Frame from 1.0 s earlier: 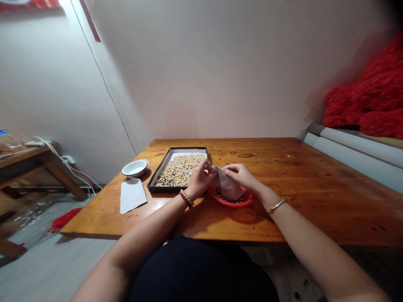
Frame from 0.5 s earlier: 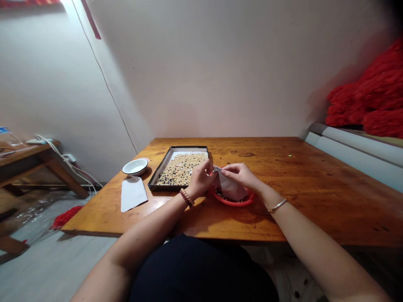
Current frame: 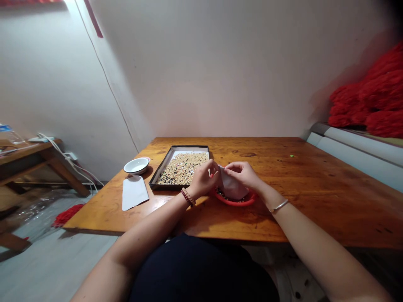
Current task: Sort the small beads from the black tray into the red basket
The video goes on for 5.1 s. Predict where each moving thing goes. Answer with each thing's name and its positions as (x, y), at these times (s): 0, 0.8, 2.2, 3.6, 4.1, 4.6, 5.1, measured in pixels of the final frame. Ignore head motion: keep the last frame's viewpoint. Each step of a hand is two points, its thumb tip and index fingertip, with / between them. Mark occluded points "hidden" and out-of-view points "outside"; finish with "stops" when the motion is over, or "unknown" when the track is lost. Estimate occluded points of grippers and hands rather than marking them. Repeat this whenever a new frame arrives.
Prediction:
white tissue sheet: (232, 185) (233, 186) (227, 176) stops

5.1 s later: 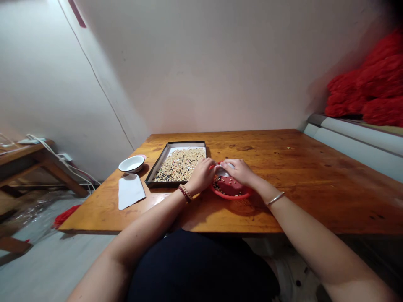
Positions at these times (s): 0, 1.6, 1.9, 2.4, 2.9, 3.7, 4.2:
white tissue sheet: (222, 169) (231, 168) (228, 173) (229, 174) (227, 176) stops
left hand: (219, 167)/(217, 170) (184, 168)/(185, 171) (188, 166)/(189, 169) (219, 164)/(220, 167) (222, 167)/(221, 169) (221, 166)/(221, 167) (216, 169)/(215, 171)
right hand: (221, 164)/(222, 171) (227, 155)/(227, 162) (223, 161)/(224, 161) (225, 159)/(225, 160) (222, 162)/(223, 164) (221, 162)/(219, 168) (220, 167)/(218, 170)

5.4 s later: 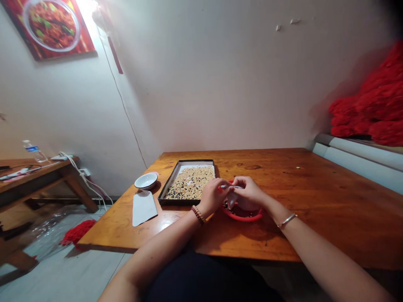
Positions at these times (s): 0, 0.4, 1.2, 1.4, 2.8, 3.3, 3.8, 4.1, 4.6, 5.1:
white tissue sheet: (233, 198) (239, 200) (233, 181) (233, 182) (239, 185) (239, 189) (239, 194) (239, 195) (237, 199) (239, 201)
left hand: (233, 188)/(231, 188) (229, 186)/(230, 186) (226, 180)/(225, 183) (226, 180)/(225, 183) (208, 188)/(206, 189) (223, 178)/(222, 179) (227, 179)/(225, 180) (227, 180)/(225, 180) (229, 183)/(224, 180) (227, 186)/(226, 186)
right hand: (229, 190)/(234, 190) (230, 190)/(232, 188) (232, 180)/(236, 187) (232, 180)/(237, 187) (239, 175)/(237, 175) (237, 179)/(235, 179) (237, 183)/(234, 186) (237, 183)/(233, 186) (230, 183)/(227, 180) (228, 185)/(227, 185)

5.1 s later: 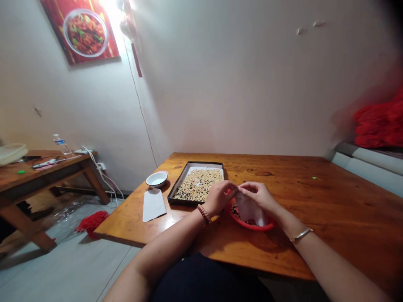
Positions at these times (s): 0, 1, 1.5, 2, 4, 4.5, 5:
white tissue sheet: (249, 206) (260, 198) (270, 172) (243, 198) (242, 185) (241, 185) (241, 190)
left hand: (237, 190)/(236, 190) (204, 183)/(200, 177) (201, 185)/(200, 184) (201, 183)/(200, 186) (207, 191)/(205, 193) (226, 181)/(226, 182) (236, 191)/(233, 190)
right hand: (238, 189)/(237, 189) (260, 178)/(261, 180) (271, 175)/(271, 175) (240, 198)/(237, 197) (246, 182)/(243, 186) (244, 182)/(242, 186) (242, 184)/(238, 190)

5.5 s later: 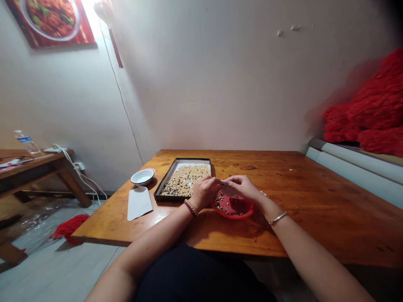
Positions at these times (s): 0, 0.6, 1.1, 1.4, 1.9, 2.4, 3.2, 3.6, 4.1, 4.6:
left hand: (222, 185)/(220, 184) (222, 185)/(220, 184) (224, 188)/(222, 182) (223, 186)/(219, 187) (222, 186)/(220, 186) (226, 189)/(223, 187) (224, 186)/(224, 184) (223, 185)/(222, 184) (223, 184)/(221, 184) (194, 176)/(196, 176)
right hand: (225, 182)/(222, 184) (226, 181)/(221, 184) (223, 189)/(219, 190) (223, 189)/(219, 188) (223, 187)/(221, 186) (225, 189)/(227, 191) (226, 187)/(225, 186) stops

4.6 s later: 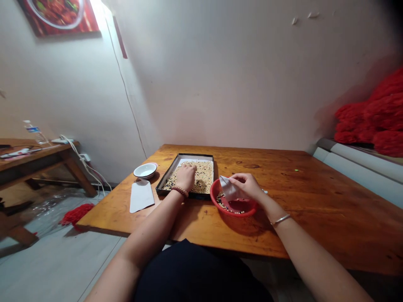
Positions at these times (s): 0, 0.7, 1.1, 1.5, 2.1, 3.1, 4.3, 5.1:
left hand: (196, 172)/(198, 172) (192, 177)/(193, 178) (194, 178)/(194, 179) (195, 178)/(194, 179) (225, 183)/(225, 184) (222, 185)/(219, 187) (229, 184)/(226, 184) (225, 179)/(225, 180)

